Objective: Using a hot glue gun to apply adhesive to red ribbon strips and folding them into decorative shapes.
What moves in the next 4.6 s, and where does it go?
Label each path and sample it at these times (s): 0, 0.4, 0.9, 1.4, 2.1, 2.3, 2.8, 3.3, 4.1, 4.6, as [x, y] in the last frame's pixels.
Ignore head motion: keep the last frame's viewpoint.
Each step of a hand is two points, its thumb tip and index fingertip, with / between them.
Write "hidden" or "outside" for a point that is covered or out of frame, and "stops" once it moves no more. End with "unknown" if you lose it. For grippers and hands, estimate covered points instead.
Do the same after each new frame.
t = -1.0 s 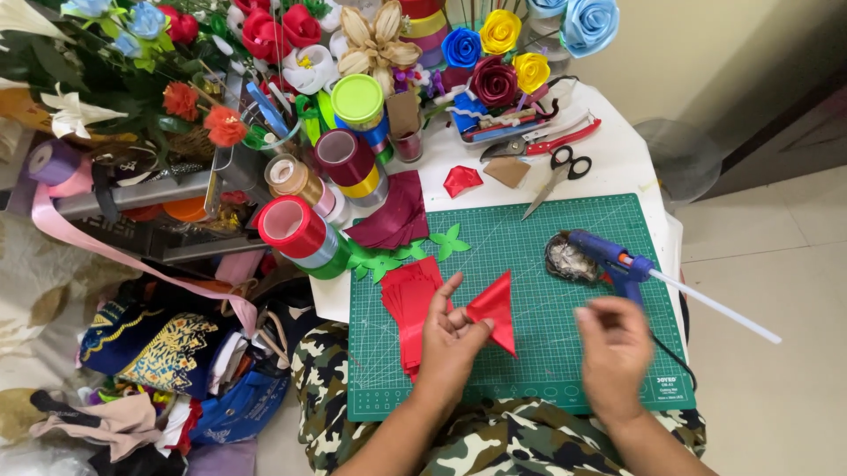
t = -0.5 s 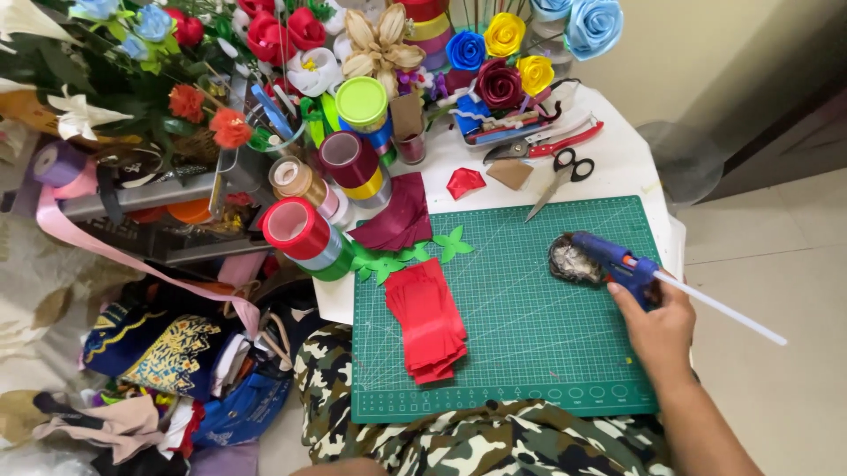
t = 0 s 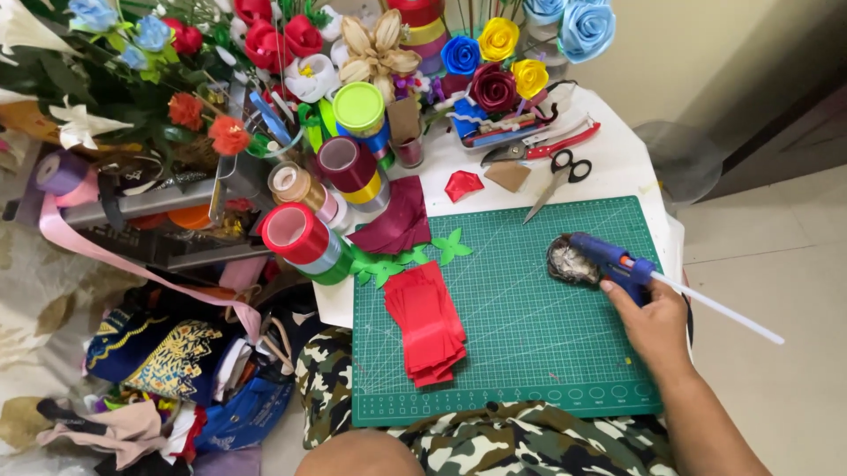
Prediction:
blue hot glue gun: [615, 262] [615, 263] [638, 271] [590, 338] [583, 340] [582, 341] [581, 340] [581, 338] [590, 339] [595, 326]
right hand: [608, 283]/[618, 276] [606, 283]/[618, 272] [629, 284]/[623, 272] [581, 362]/[583, 328] [574, 357]/[572, 338] [573, 358]/[572, 336] [572, 355]/[574, 336] [572, 353]/[575, 335] [576, 353]/[577, 338] [580, 346]/[587, 337]

